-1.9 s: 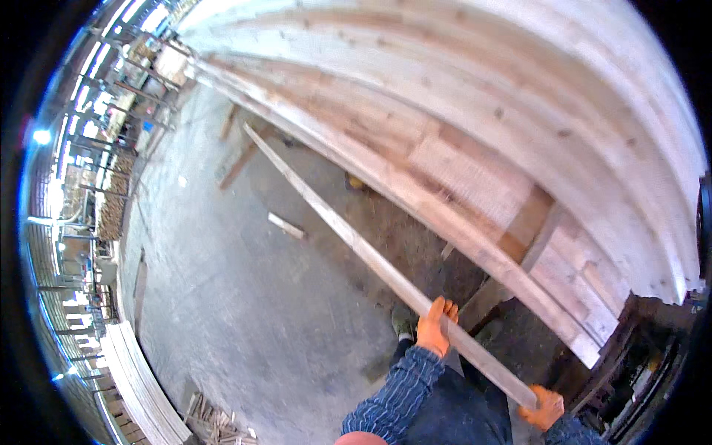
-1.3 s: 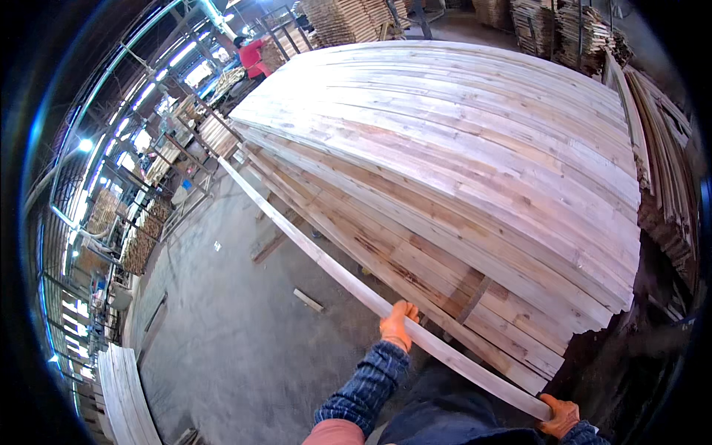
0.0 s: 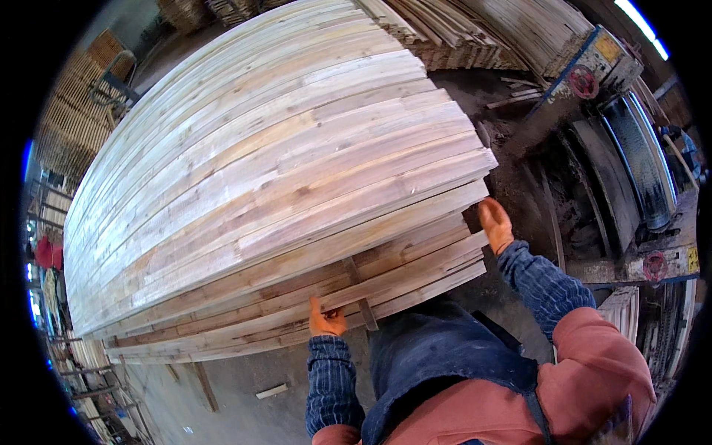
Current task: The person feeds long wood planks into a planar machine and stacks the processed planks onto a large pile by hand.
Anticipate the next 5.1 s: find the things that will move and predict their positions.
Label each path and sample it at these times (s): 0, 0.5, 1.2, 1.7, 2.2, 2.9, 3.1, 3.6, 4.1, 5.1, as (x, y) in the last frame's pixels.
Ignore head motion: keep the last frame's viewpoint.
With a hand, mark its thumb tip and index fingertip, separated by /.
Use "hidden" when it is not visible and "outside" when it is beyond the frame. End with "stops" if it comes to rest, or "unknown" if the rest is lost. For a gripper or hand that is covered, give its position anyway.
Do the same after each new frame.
single long wood plank: (300, 313) (246, 324) stops
bundle of long wood planks: (284, 265) (228, 286) (222, 331) (249, 348) (336, 323) (482, 270) (507, 252) (566, 230) (531, 274) (583, 242)
bundle of long wood planks: hidden hidden hidden hidden hidden hidden hidden hidden (284, 231) (203, 286)
left hand: (310, 298)/(321, 295) (224, 278)/(242, 290) (353, 309)/(360, 295) (295, 352)/(278, 330) (278, 341)/(269, 324) (446, 301)/(439, 259) (421, 304)/(406, 267) (406, 306)/(388, 275) (377, 354)/(357, 318) (203, 275)/(219, 276)
right hand: (481, 208)/(479, 200) (467, 182)/(464, 179) (297, 334)/(283, 304) (408, 330)/(380, 300) (507, 287)/(477, 255) (502, 258)/(489, 234) (514, 255)/(498, 227) (498, 259)/(493, 228) (539, 263)/(523, 231) (472, 151)/(474, 141)

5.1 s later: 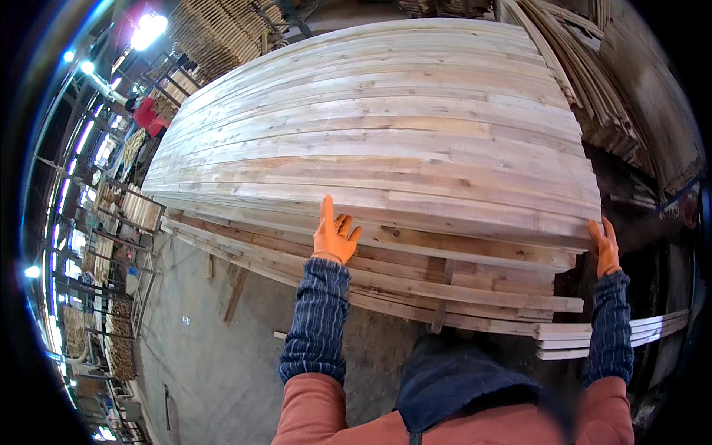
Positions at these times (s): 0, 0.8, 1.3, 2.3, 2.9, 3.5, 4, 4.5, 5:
bundle of long wood planks: (328, 207) (288, 275) (361, 294) (587, 331) (546, 338) (541, 341) (600, 344) (632, 317) (632, 317)
left hand: (330, 200)/(339, 210) (433, 320)/(444, 309) (355, 309)/(349, 269) (504, 331)/(524, 293) (464, 335)/(473, 296) (489, 347)/(500, 301) (457, 345)/(469, 307) (429, 289)/(417, 265) (374, 232)/(377, 236)
right hand: (594, 224)/(596, 217) (340, 307)/(336, 273) (495, 351)/(477, 312) (567, 340)/(580, 298) (592, 351)/(604, 313) (578, 352)/(578, 313) (580, 295)/(590, 267) (556, 260)/(555, 250) (569, 285)/(574, 265)

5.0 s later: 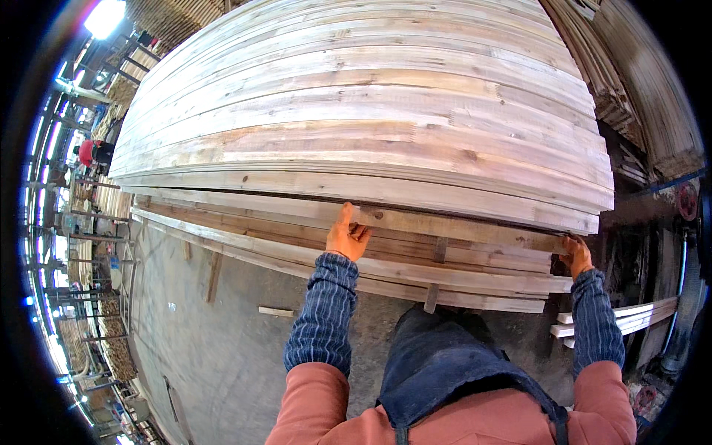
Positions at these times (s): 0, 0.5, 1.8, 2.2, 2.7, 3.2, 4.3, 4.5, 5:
single long wood plank: (306, 256) (306, 256) (306, 256) (306, 256) (306, 256) (306, 256) (306, 256) (307, 254) (290, 264)
bundle of long wood planks: (339, 212) (307, 251) (486, 312) (572, 315) (598, 323) (593, 334) (628, 314) stops
bundle of long wood planks: hidden hidden hidden hidden hidden hidden (315, 220) (319, 215) (292, 229)
left hand: (349, 208)/(353, 211) (402, 281)/(403, 267) (353, 291)/(350, 273) (497, 321)/(509, 283) (447, 310)/(458, 279) (503, 337)/(518, 295) (412, 317)/(397, 284) (346, 260)/(330, 265) (340, 258)/(329, 275)
right hand: (560, 257)/(565, 236) (433, 279)/(426, 244) (572, 335)/(574, 299) (569, 316)/(579, 287) (591, 314)/(600, 286) (537, 334)/(535, 301) (534, 241)/(528, 226) (553, 243)/(546, 244) (434, 265)/(435, 238)

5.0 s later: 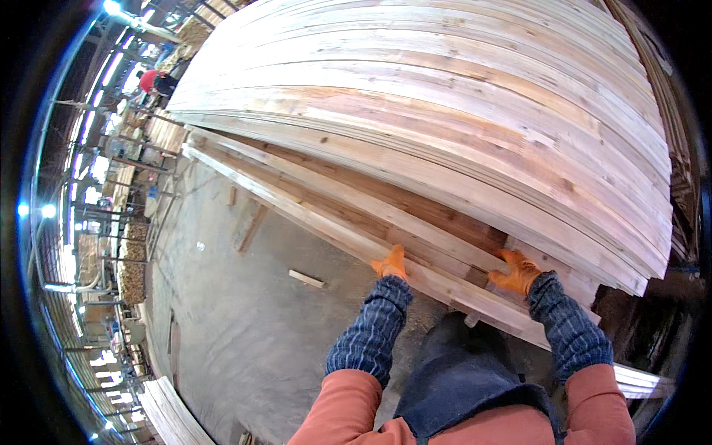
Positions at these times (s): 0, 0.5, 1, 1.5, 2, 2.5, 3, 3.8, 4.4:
single long wood plank: (347, 236) (307, 232) (354, 210) hidden hidden hidden hidden hidden hidden
bundle of long wood planks: (362, 202) (351, 201) (369, 209) (381, 225) (496, 312) (585, 345) (593, 358) (574, 358) (589, 359)
left hand: (400, 245)/(381, 258) (393, 248)/(371, 251) (411, 246)/(398, 251) (368, 246)/(361, 206) (380, 245)/(389, 226) (538, 336)/(569, 306) (517, 350)/(548, 321) (531, 361)/(560, 332) (515, 344)/(543, 315)
right hand: (491, 281)/(499, 254) (523, 293)/(532, 262) (462, 284)/(468, 239) (528, 318)/(529, 272) (609, 382)/(614, 357) (598, 364)/(622, 338) (603, 376)/(618, 348) (558, 364)/(567, 334) (614, 342)/(631, 314)

